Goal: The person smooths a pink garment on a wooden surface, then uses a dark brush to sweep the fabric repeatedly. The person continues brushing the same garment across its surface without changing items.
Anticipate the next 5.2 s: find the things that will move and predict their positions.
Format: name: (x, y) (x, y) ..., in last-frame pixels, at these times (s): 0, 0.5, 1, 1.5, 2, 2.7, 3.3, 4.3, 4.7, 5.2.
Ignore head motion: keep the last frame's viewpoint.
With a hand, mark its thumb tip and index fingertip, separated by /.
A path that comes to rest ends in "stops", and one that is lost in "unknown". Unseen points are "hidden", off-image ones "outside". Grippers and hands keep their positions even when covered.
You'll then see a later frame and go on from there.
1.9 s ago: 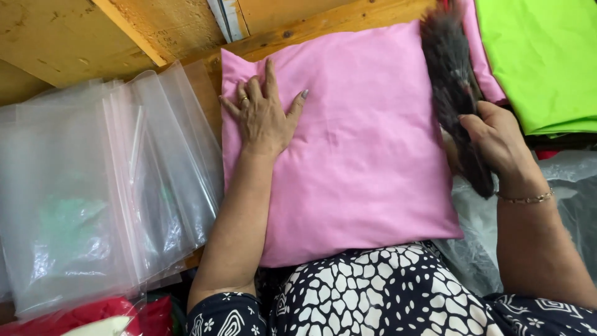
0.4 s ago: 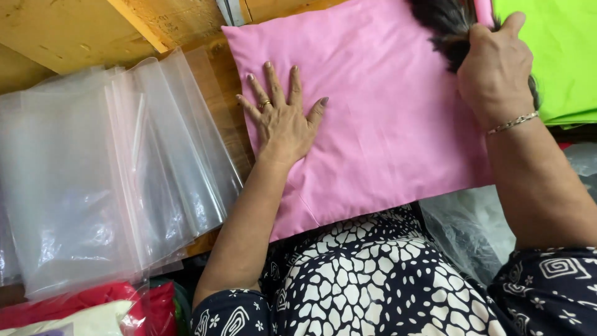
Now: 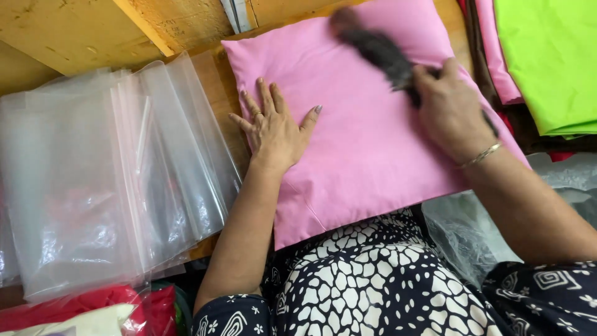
pink square cushion: (364, 119) (366, 115) (370, 121) (371, 114) (351, 118) (354, 128) (344, 120) (346, 109) stops
dark feather duster: (406, 75) (361, 146) (351, 114) (429, 71) (480, 45) (463, 57) (463, 57) (448, 35) (442, 53) (368, 84)
left hand: (319, 108)/(275, 85) (319, 118)/(281, 79) (283, 95)/(251, 73) (325, 107)/(275, 70) (295, 113)/(266, 73) (339, 151)/(314, 116) (318, 86)/(291, 56) (339, 84)/(306, 56) (278, 71)/(255, 39) (310, 88)/(287, 58)
right hand: (431, 95)/(415, 71) (396, 164)/(377, 131) (393, 157)/(376, 122) (460, 104)/(443, 76) (503, 62)/(501, 28) (414, 128)/(425, 106) (343, 85)/(350, 49) (459, 55)/(468, 49) (426, 23)/(433, 14) (377, 81)/(373, 73)

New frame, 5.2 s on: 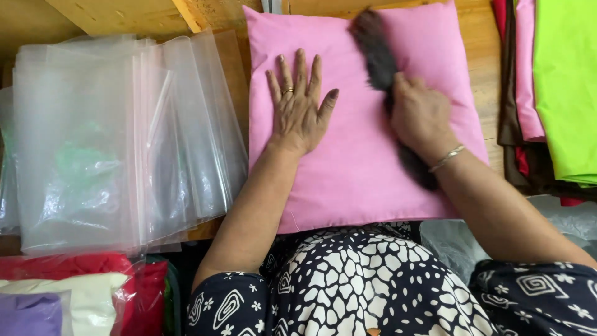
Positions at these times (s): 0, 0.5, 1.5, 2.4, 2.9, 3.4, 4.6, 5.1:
pink square cushion: (364, 121) (369, 119) (361, 117) (372, 123) (388, 127) (384, 126) (352, 138) (360, 128)
dark feather duster: (394, 98) (317, 123) (430, 91) (491, 53) (491, 53) (498, 63) (417, 111) (456, 78)
left hand: (336, 93)/(317, 58) (299, 97)/(267, 46) (328, 86)/(315, 54) (342, 92)/(313, 54) (349, 90)/(342, 66) (366, 129)/(344, 82) (382, 119)/(327, 72) (377, 138)/(328, 86)
right hand: (404, 96)/(401, 87) (321, 128)/(318, 123) (439, 76)/(439, 75) (468, 82)/(503, 70) (477, 86)/(489, 94) (482, 98)/(497, 96) (415, 108)/(417, 63) (460, 56)/(461, 50)

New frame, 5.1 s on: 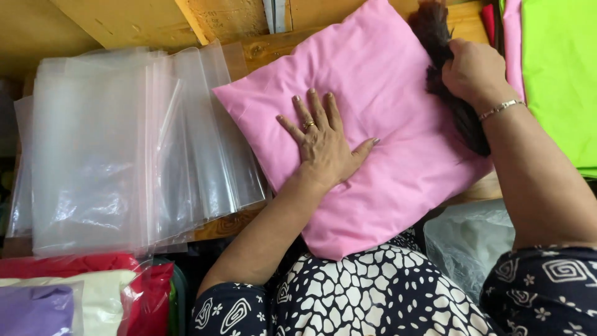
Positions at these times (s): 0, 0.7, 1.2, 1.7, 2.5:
pink square cushion: (359, 131) (362, 131) (360, 134) (380, 153) (374, 149)
dark feather duster: (448, 82) (368, 98) (432, 87) (505, 117) (405, 58)
left hand: (375, 140)/(328, 92) (371, 146)/(339, 93) (379, 147)/(356, 96) (377, 149)/(373, 87) (413, 181)/(409, 135)
right hand: (451, 64)/(452, 58) (365, 93)/(358, 83) (433, 74)/(437, 75) (506, 113)/(512, 99) (404, 59)/(404, 57)

